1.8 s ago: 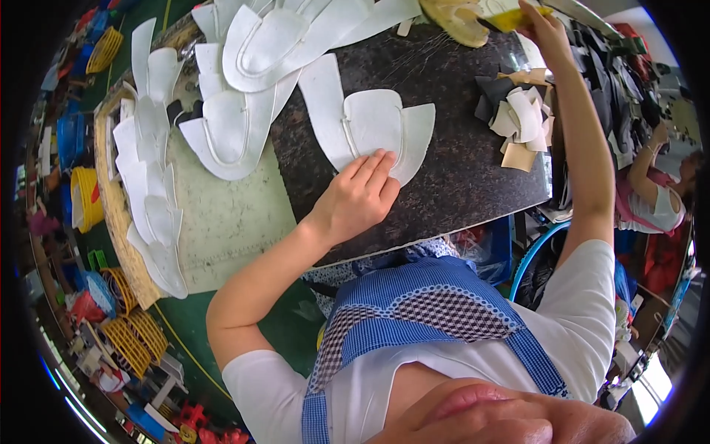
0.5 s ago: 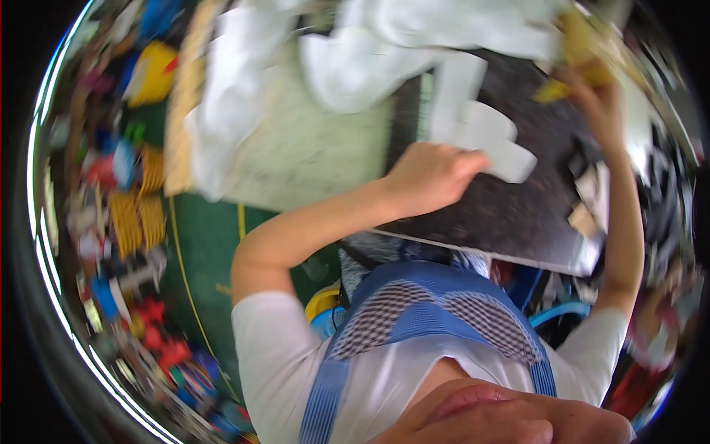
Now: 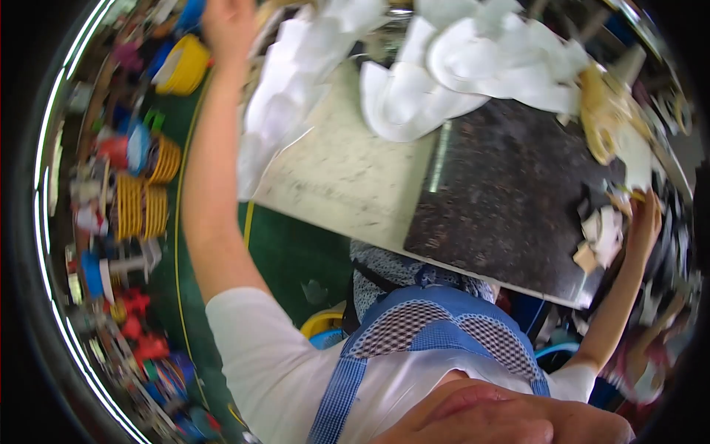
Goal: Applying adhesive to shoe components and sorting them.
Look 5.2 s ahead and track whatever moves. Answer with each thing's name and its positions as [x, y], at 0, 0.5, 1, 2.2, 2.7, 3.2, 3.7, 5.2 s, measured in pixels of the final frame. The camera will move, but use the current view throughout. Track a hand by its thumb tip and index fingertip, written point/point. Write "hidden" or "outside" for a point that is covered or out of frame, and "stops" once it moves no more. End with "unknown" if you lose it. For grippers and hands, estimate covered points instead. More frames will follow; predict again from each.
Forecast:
white shoe upper: [357, 57] [276, 25] hidden hidden hidden hidden hidden hidden
yellow glue brush: [632, 194] [610, 138] [612, 160] stops
stack of white notched pieces: hidden hidden hidden [377, 343] [385, 356] [359, 305] [366, 263] [365, 262]
stack of beige pieces: hidden hidden hidden [358, 363] [358, 363] [358, 363] [383, 335] [363, 362]
left hand: outside [255, 64]/[257, 60] [414, 188]/[495, 195] [376, 338]/[386, 349] [383, 356]/[381, 359] [363, 312]/[354, 302] [390, 330]/[376, 332] [360, 365]/[358, 358]
right hand: [650, 195]/[645, 189] [623, 126]/[616, 135] [423, 262]/[422, 208] [376, 272]/[374, 273] [375, 271]/[373, 271] [356, 309]/[344, 293] [368, 271]/[370, 258] [367, 267]/[367, 261]

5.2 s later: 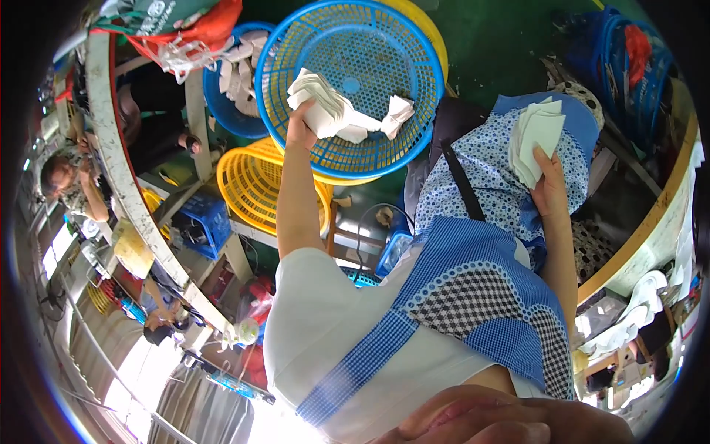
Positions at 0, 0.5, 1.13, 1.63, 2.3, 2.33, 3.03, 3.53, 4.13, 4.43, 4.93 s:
stack of white notched pieces: [536, 139] [593, 260] [587, 332] [647, 321] [602, 313] [603, 312] [607, 306] [602, 308] [595, 341] stops
stack of beige pieces: [318, 102] [641, 156] [666, 215] stops
white notched piece: hidden hidden hidden hidden [604, 316] [605, 315] [608, 315] [603, 325] [561, 322] [562, 338] [562, 338]
white curved strip: hidden hidden hidden hidden hidden hidden hidden hidden [528, 370] [519, 362] [496, 364]
left hand: [314, 100]/[317, 88] [630, 161]/[643, 140] [594, 321]/[603, 302] [654, 323]/[658, 305] [613, 294]/[614, 283] [611, 293]/[615, 284] [606, 305]/[617, 287] [601, 304]/[616, 289] [548, 299]/[549, 311] [545, 331]/[550, 339] [533, 337]/[536, 344]
right hand: [538, 149]/[530, 135] [587, 268]/[586, 241] [578, 329]/[582, 308] [540, 350]/[535, 337] [592, 315]/[597, 322] [592, 312]/[597, 319] [597, 303]/[598, 307] [594, 327]/[593, 321] [526, 354]/[527, 367] [514, 353]/[518, 357] [485, 357]/[490, 368]

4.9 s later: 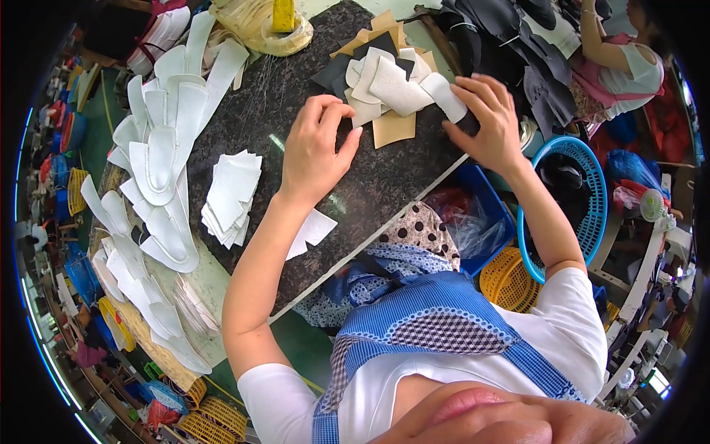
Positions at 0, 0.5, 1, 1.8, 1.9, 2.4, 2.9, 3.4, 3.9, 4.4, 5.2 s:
white curved strip: [397, 87] [397, 87] [338, 76] [264, 102] [261, 97] stops
white curved strip: hidden hidden [376, 79] [374, 96] [364, 99] [257, 117] [251, 122] stops
tan-backed notched piece: hidden [437, 52] [404, 73] [402, 87] [397, 88] [374, 160] [363, 165] stops
cream curved strip: hidden hidden hidden [362, 70] [362, 70] [362, 70] [384, 79] [256, 61] [319, 54] [199, 147] [196, 148]
cream fabric piece: hidden hidden hidden hidden hidden [352, 103] [352, 103] [352, 103] [352, 103] [352, 103] [449, 105]
left hand: [358, 135]/[353, 114] [366, 134]/[360, 110] [339, 81]/[328, 66] [254, 85]/[257, 88] [274, 89]/[281, 92] [234, 120]/[235, 118] [245, 100]/[241, 113] [332, 196]/[311, 205] [291, 238]/[284, 248] [342, 229]/[325, 239] [346, 123]/[344, 100]
right hand: [459, 112]/[460, 83] [462, 63]/[457, 54] [427, 76]/[417, 73] [428, 91]/[419, 88] [422, 92]/[413, 90] [411, 138]/[404, 131] [396, 89]/[398, 71] [269, 64]/[269, 54] [329, 61]/[318, 47] [220, 163]/[197, 146] [458, 116]/[438, 98]

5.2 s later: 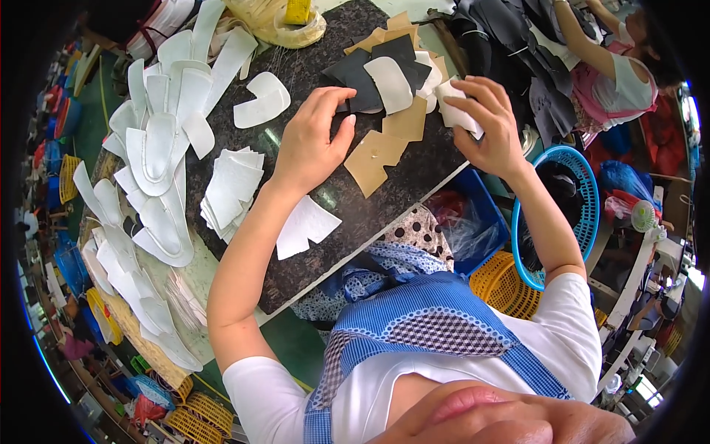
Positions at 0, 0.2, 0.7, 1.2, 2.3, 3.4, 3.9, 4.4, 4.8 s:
white curved strip: [389, 83] [389, 83] [384, 83] [396, 80] [312, 96] stops
black notched piece: [399, 58] [399, 58] [399, 58] [399, 58] [390, 73] [398, 89] [303, 224] [305, 219] [301, 225]
left hand: [354, 120]/[354, 97] [353, 123]/[359, 98] [355, 122]/[359, 97] [353, 115]/[353, 92] [393, 135]/[373, 124] [346, 146]/[339, 123] [290, 243]/[293, 258] [296, 234]/[289, 251] [349, 288]/[355, 274]
right hand: [464, 120]/[447, 101] [414, 99]/[403, 84] [390, 86]/[388, 58] [407, 85]/[402, 58] [400, 75]/[389, 50] [437, 88]/[435, 78] [326, 217]/[343, 217] [323, 210]/[342, 202] [335, 314]/[319, 282]

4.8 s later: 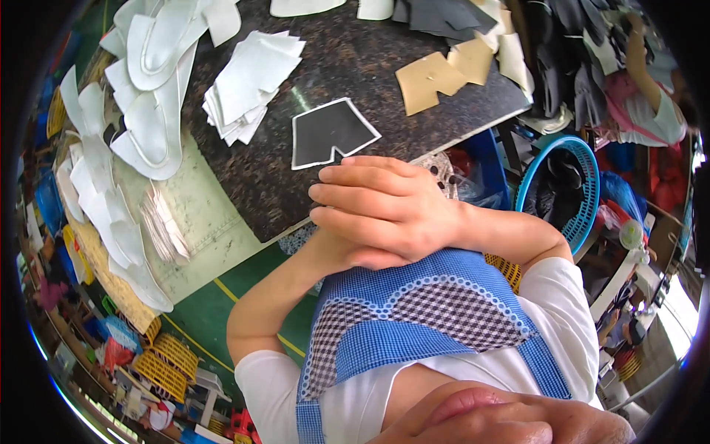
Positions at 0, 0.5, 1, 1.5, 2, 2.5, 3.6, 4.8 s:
tan-backed notched piece: [428, 81] [426, 83] [490, 131] [469, 185] [480, 233] [349, 224] [337, 126] hidden
white notched piece: hidden hidden hidden hidden hidden hidden [267, 66] [327, 128]
left hand: [379, 213]/[385, 199] [348, 186]/[335, 148] [454, 129]/[446, 100] [467, 184]/[455, 173] [480, 227]/[502, 216] [335, 229]/[321, 226] [322, 141]/[319, 129] [329, 172]/[320, 166]
right hand: [362, 240]/[353, 196] [441, 73]/[451, 49] [520, 152]/[510, 134] [479, 188]/[475, 188] [489, 206]/[483, 214] [472, 192]/[480, 196] [376, 120]/[407, 113] [439, 49]/[446, 38]

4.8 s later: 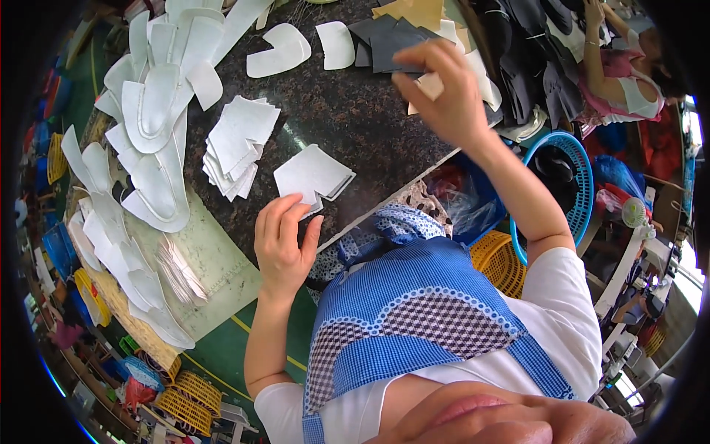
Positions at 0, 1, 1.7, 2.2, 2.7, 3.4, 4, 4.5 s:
black notched piece: [397, 47] [342, 232] [303, 174] stops
tan-backed notched piece: [426, 91] [426, 91] [426, 91] [425, 104] [436, 87] [369, 199] [368, 211] [371, 254]
left hand: [318, 217]/[308, 213] [337, 242]/[336, 247] [290, 192]/[273, 211] [351, 187]/[340, 186] [396, 149]/[386, 86] [379, 188]/[375, 185] [371, 213]/[362, 205] [379, 242]/[368, 217]
right hand: [398, 85]/[402, 72] [371, 212]/[378, 214] [371, 148]/[388, 139] [443, 118]/[442, 113] [464, 81]/[459, 78] [396, 188]/[394, 191] [395, 197]/[385, 192] [390, 229]/[395, 230]

